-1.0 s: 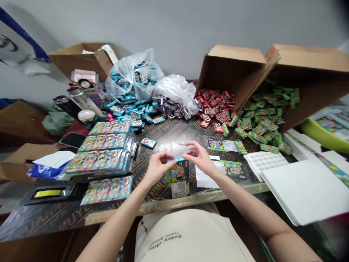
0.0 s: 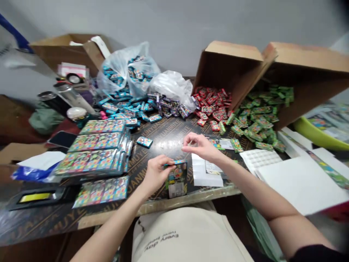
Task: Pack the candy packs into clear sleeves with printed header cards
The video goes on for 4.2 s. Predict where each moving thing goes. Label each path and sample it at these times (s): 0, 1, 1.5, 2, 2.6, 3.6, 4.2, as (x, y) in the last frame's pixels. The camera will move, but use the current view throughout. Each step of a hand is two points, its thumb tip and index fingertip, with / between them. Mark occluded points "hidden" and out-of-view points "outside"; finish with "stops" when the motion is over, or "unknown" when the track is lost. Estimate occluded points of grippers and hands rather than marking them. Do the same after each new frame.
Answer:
clear sleeve filled with candy packs: (177, 179) (172, 181) (174, 180) (153, 177) (99, 195) stops
clear sleeve with green printed header card: (224, 144) (224, 144) (224, 144) (224, 144) (213, 136) (171, 176) (171, 173)
left hand: (174, 166)/(175, 166) (172, 166)/(172, 166) (178, 170)/(173, 166) (149, 185)/(150, 174) (129, 199)/(125, 187) (171, 173)/(177, 164) (169, 166)/(174, 165)
right hand: (182, 149)/(186, 148) (172, 163)/(175, 154) (175, 164)/(177, 153) (197, 147)/(195, 135) (220, 141)/(214, 136) (174, 168)/(181, 161) (175, 159)/(172, 153)

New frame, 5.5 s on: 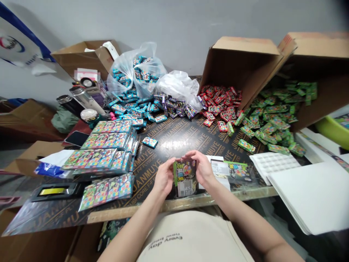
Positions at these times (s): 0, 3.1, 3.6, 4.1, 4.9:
clear sleeve with green printed header card: (185, 178) (173, 165) stops
blue candy pack: (150, 142) (150, 142) (150, 142) (163, 137) (190, 139)
right hand: (191, 156)/(187, 156) (151, 131)/(150, 124) (161, 126)/(161, 116) (162, 137)/(160, 127) (194, 139)/(194, 133)

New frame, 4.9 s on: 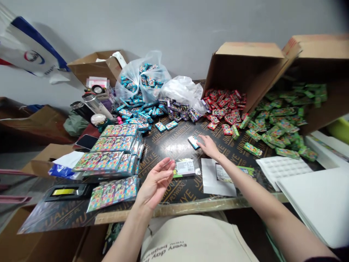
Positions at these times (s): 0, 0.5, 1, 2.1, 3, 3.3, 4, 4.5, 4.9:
clear sleeve with green printed header card: (182, 168) (182, 168) (182, 168) (179, 164) (171, 163) (172, 163) (173, 166) (168, 167) (173, 166)
blue candy pack: (194, 142) (194, 142) (193, 142) (198, 165) hidden hidden hidden hidden hidden
purple candy pack: hidden hidden hidden hidden (184, 118) (183, 146) (194, 150) (191, 156) (192, 161)
right hand: (198, 142)/(198, 136) (202, 145)/(202, 138) (198, 149)/(190, 137) (200, 174)/(194, 153) (187, 120)/(187, 117) (188, 155)/(188, 134) (196, 159)/(200, 138) (194, 167)/(192, 145) (195, 173)/(193, 151)

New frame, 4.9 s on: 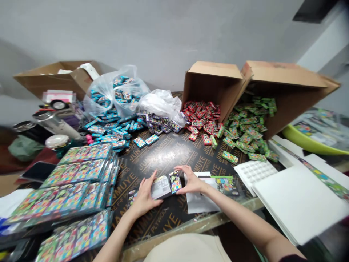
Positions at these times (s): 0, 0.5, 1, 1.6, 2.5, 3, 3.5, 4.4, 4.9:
clear sleeve with green printed header card: (154, 190) (156, 189) (158, 178) (163, 181) (141, 197) (141, 197) (148, 192) (162, 216) (161, 222)
red candy pack: (206, 139) (207, 139) (182, 157) (172, 173) hidden hidden hidden hidden hidden
green candy pack: (213, 141) (213, 141) (213, 141) (213, 141) (172, 163) (168, 178) (172, 180) hidden hidden
left hand: (161, 199)/(158, 173) (159, 197)/(160, 173) (164, 188)/(154, 161) (167, 189)/(156, 162) (160, 170)/(166, 168) (167, 177)/(165, 171) (157, 203)/(152, 173) (152, 184)/(155, 180) (158, 189)/(157, 187)
right hand: (178, 194)/(175, 169) (194, 152)/(189, 138) (184, 164)/(188, 137) (183, 172)/(179, 156) (178, 165)/(181, 148) (172, 193)/(169, 163) (175, 192)/(168, 167) (167, 180)/(170, 166) (168, 183)/(167, 181)

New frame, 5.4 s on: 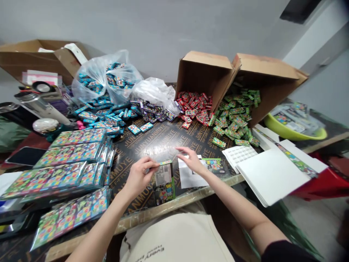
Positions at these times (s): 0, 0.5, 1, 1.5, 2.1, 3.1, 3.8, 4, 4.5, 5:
clear sleeve with green printed header card: (164, 182) (163, 180) (159, 182) (154, 186) (154, 187) (148, 177) (155, 181) (154, 183) (151, 185) (148, 188)
left hand: (157, 167)/(161, 168) (157, 165)/(158, 166) (157, 165)/(159, 166) (155, 166)/(156, 168) (156, 168)/(155, 168) (157, 196)/(164, 179) (154, 165)/(155, 162) (154, 166)/(155, 163) (154, 169)/(157, 166) (151, 170)/(151, 169)
right hand: (180, 155)/(177, 151) (189, 157)/(188, 157) (189, 156)/(187, 158) (185, 147)/(186, 148) (158, 165)/(154, 153) (191, 156)/(192, 157) (183, 154)/(185, 144) (164, 159)/(166, 145) (164, 155)/(163, 150) (152, 165)/(152, 155)

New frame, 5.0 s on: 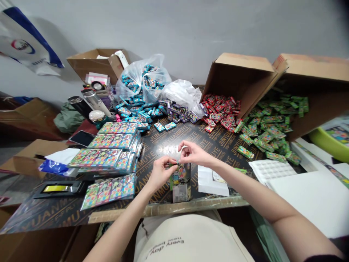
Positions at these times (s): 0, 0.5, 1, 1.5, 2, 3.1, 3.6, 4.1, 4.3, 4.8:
clear sleeve with green printed header card: (181, 182) (177, 183) (94, 202) (103, 190) (117, 183) stops
white sticker backing sheet: (212, 180) (212, 180) (212, 180) (212, 180) (212, 180) (192, 167) (198, 184) (196, 186) (195, 185) (195, 180)
left hand: (177, 167)/(176, 166) (181, 166)/(177, 165) (130, 200)/(140, 186) (85, 202)/(74, 202) (158, 173)/(151, 161) (189, 163)/(179, 145) (188, 163)/(186, 164) (193, 166)/(191, 171) (193, 168)/(190, 170) (189, 165)/(185, 166)
right hand: (179, 162)/(179, 152) (179, 164)/(180, 152) (179, 163)/(178, 160) (131, 199)/(131, 184) (212, 160)/(214, 158) (201, 165)/(194, 162) (203, 160)/(203, 162) (200, 163)/(200, 167) (200, 163)/(201, 165) (201, 163)/(203, 165)

